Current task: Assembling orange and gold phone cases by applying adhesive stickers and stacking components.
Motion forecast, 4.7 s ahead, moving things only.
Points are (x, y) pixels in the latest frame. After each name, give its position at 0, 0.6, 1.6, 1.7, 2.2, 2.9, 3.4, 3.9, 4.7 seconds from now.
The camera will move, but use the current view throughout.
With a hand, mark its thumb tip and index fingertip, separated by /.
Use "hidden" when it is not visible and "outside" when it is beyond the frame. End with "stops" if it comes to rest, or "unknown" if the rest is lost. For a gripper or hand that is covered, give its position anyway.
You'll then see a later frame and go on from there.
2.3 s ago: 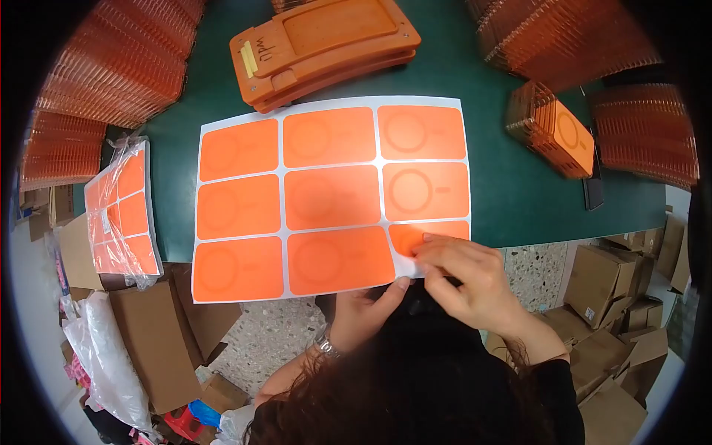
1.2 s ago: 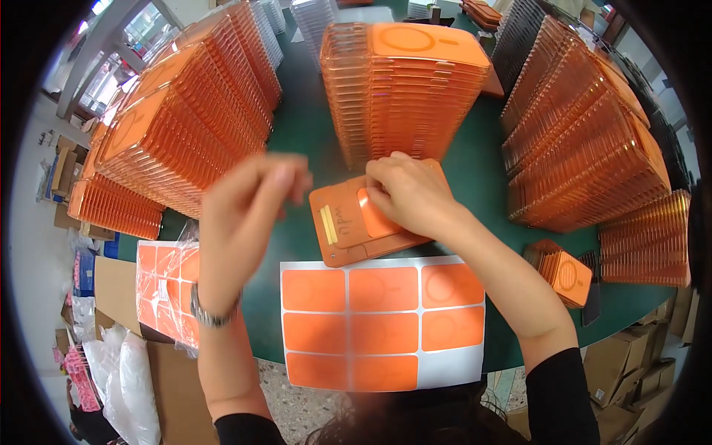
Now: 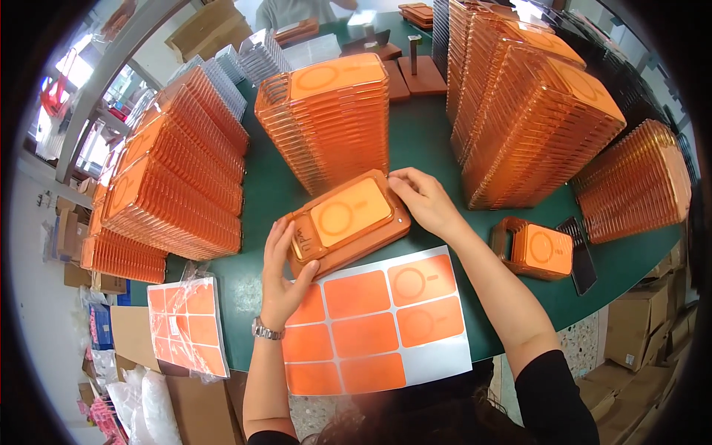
white sticker backing sheet: (365, 334) (365, 334) (363, 332) (363, 333) (361, 330) (374, 335) (370, 331) (388, 329) (388, 329)
orange adhesive sticker: (373, 373) (373, 373) (373, 373) (373, 373) (373, 373) (382, 369) (401, 324) (357, 212) (364, 208)
clear orange phone case: (340, 217) (344, 217) (532, 237) (536, 240) (530, 246) (546, 249) stops
left hand: (312, 261)/(299, 228) (313, 256)/(279, 220) (359, 403)/(367, 410) (362, 401)/(370, 408) (371, 388)/(380, 387) (363, 393)/(371, 390) (370, 391)/(378, 391) (296, 374)/(311, 373) (281, 112)/(277, 102)
right hand: (392, 179)/(391, 174) (378, 192)/(391, 171) (524, 273)/(542, 211) (528, 274)/(545, 214) (537, 274)/(548, 219) (375, 397)/(365, 389) (413, 300)/(411, 304) (321, 193)/(328, 186) (329, 226)/(319, 217)

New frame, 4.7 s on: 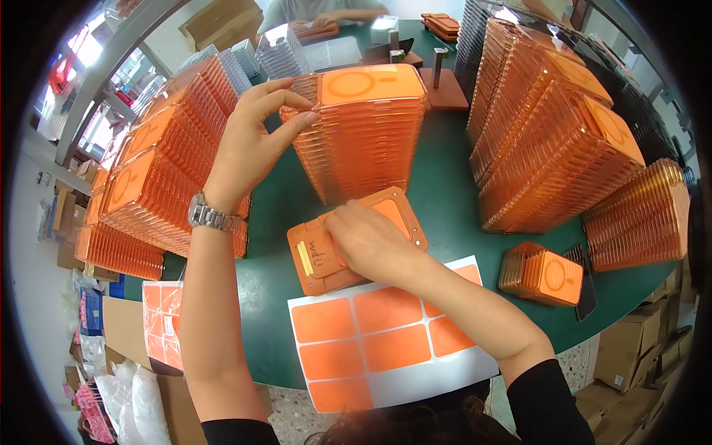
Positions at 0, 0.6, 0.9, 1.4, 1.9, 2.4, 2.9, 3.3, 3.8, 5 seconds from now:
orange adhesive sticker: (340, 395) (340, 395) (340, 395) (340, 395) (340, 395) (340, 395) (340, 395) (340, 395) (340, 395) (366, 225)
clear orange phone case: (356, 86) (350, 231) (357, 229) (355, 231) (342, 238) (550, 270) (580, 295) (547, 262) (560, 275) (560, 275)
left hand: (305, 115)/(300, 103) (317, 271)/(311, 262) (328, 273)/(305, 230) (320, 269)/(293, 232) (324, 271)/(294, 222) (280, 390)/(292, 391) (304, 407)/(311, 400) (292, 401)/(301, 402) (318, 412)/(325, 411) (284, 390)/(288, 387)
right hand: (342, 239)/(333, 229) (412, 197)/(410, 193) (397, 192)/(399, 207) (390, 227)/(400, 188) (356, 264)/(338, 200) (611, 287)/(525, 235) (629, 310)/(560, 262) (541, 291)/(561, 237) (498, 340)/(511, 297) (349, 201)/(357, 191)

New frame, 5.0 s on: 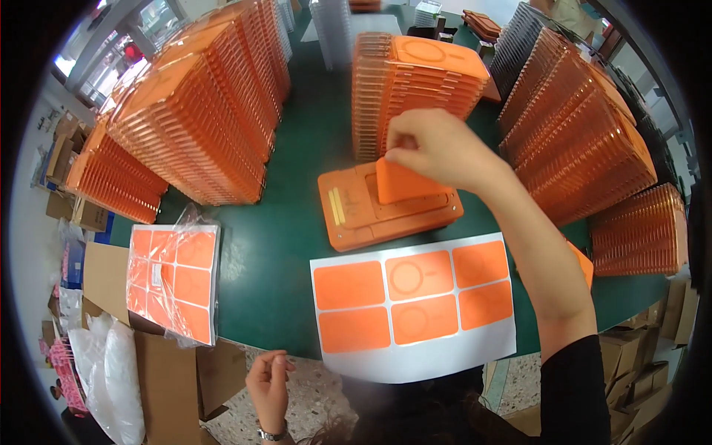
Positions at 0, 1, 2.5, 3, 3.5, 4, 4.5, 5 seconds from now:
white sticker backing sheet: (423, 318) (423, 318) (423, 318) (423, 318) (423, 318) (423, 318) (412, 336) (434, 334)
orange adhesive sticker: (409, 180) (386, 194) hidden hidden hidden hidden hidden hidden
clear orange phone case: (423, 53) (422, 45) (390, 194) (384, 193) (507, 163) (580, 241) (577, 247) (567, 260)
left hand: (281, 356)/(285, 353) (361, 68)/(357, 63) (348, 235)/(314, 182) (359, 228)/(341, 168) (330, 247)/(271, 190) (312, 358)/(275, 323) (294, 357)/(283, 352) (310, 361)/(315, 354)
right hand: (398, 153)/(406, 145) (408, 171)/(397, 157) (426, 215)/(432, 161) (394, 228)/(385, 165) (544, 197)/(474, 147) (610, 270)/(565, 213) (569, 278)/(592, 225) (561, 291)/(577, 235)

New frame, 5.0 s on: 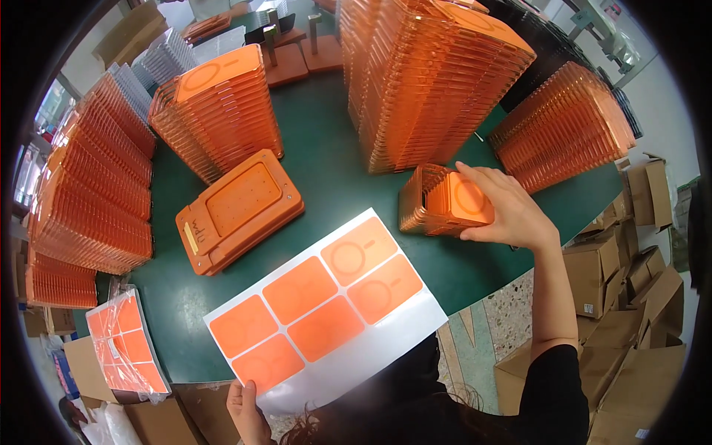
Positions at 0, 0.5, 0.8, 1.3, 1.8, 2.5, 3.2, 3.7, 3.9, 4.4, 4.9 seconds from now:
white sticker backing sheet: (326, 327) (312, 330) (312, 331) (307, 328) stops
orange adhesive sticker: (267, 364) (267, 364) (267, 364) (260, 358) (257, 360) (238, 185) (259, 192) (247, 200) hidden hidden hidden
clear orange phone case: (209, 76) (209, 76) (209, 76) (209, 76) (209, 76) (209, 76) (206, 77) (200, 165) (231, 202) (237, 206) (236, 207)
left hand: (247, 382)/(249, 374) (252, 379)/(256, 368) (261, 377)/(265, 366) (269, 382)/(274, 385) (264, 383)/(272, 384) (215, 371)/(213, 366) (163, 126)/(161, 111) (173, 234)/(173, 223) (211, 256)/(199, 228) (208, 250)/(176, 222) (216, 256)/(182, 213)
right hand: (468, 233)/(463, 165) (446, 249)/(448, 166) (283, 377)/(264, 366) (277, 377)/(262, 371) (268, 378)/(256, 372) (221, 161)/(229, 153) (220, 211)/(217, 204) (298, 148)/(293, 143) (292, 156)/(291, 155) (268, 162)/(282, 178) (274, 215)/(267, 158)

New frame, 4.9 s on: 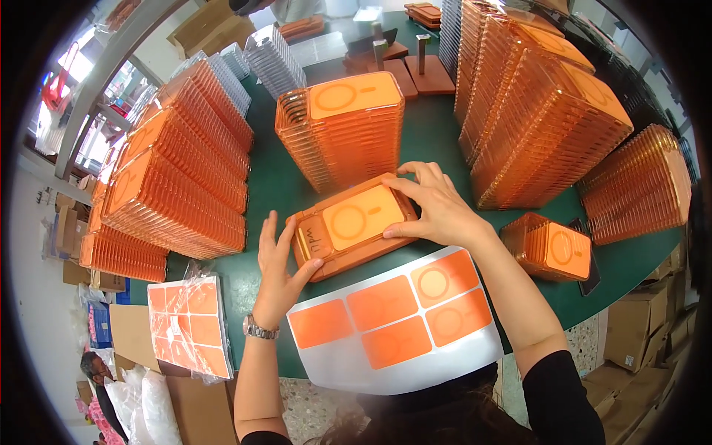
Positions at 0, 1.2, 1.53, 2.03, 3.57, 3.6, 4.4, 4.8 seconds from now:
white sticker backing sheet: (397, 339) (381, 363) (406, 356) (392, 363) (392, 342) stops
orange adhesive sticker: (320, 323) (320, 323) (320, 323) (327, 354) (381, 209) (380, 210) hidden hidden
clear orange phone case: (352, 220) (549, 245) (566, 250) stops
clear orange phone case: (340, 96) (340, 96) hidden hidden (338, 95) (338, 94) (346, 218) (349, 217)
left hand: (320, 263)/(290, 216) (312, 390)/(295, 381) (334, 390)/(338, 381) (335, 386)/(331, 386) (297, 128)/(293, 115) (297, 129)/(293, 118) (318, 261)/(303, 231) (316, 255)/(285, 223)
right hand: (390, 235)/(387, 178) (551, 280)/(566, 218) (495, 329)/(495, 285) (338, 384)/(325, 379) (334, 219)/(333, 213) (333, 221)/(331, 214) (392, 180)/(394, 195) (383, 190)/(393, 198)

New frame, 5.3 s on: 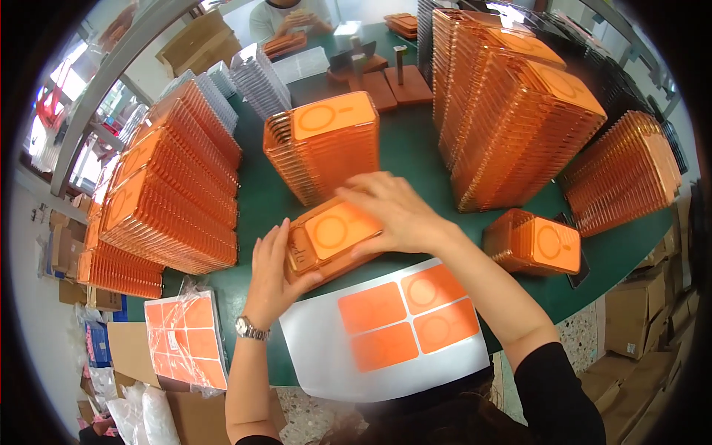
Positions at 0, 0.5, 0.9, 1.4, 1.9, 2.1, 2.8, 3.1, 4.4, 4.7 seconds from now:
orange adhesive sticker: (385, 346) (385, 346) (385, 346) (385, 346) (385, 346) (385, 346) (372, 358) (373, 359) (341, 233) (348, 217)
clear orange phone case: (332, 231) (495, 214) (540, 235) (550, 242) stops
left hand: (314, 272)/(285, 225) (265, 358)/(233, 342) (302, 398)/(302, 387) (351, 396)/(372, 380) (381, 392)/(374, 377) (379, 390)/(375, 378) (357, 383)/(360, 373) (363, 386)/(365, 377) (245, 163)/(243, 148) (279, 153)/(274, 143)
right hand: (357, 251)/(344, 192) (492, 265)/(516, 178) (536, 272)/(554, 212) (489, 333)/(495, 280) (410, 394)/(398, 383) (390, 384)/(381, 375) (374, 377)/(369, 368) (375, 374)/(372, 367) (319, 226)/(316, 219) (325, 246)/(320, 239)

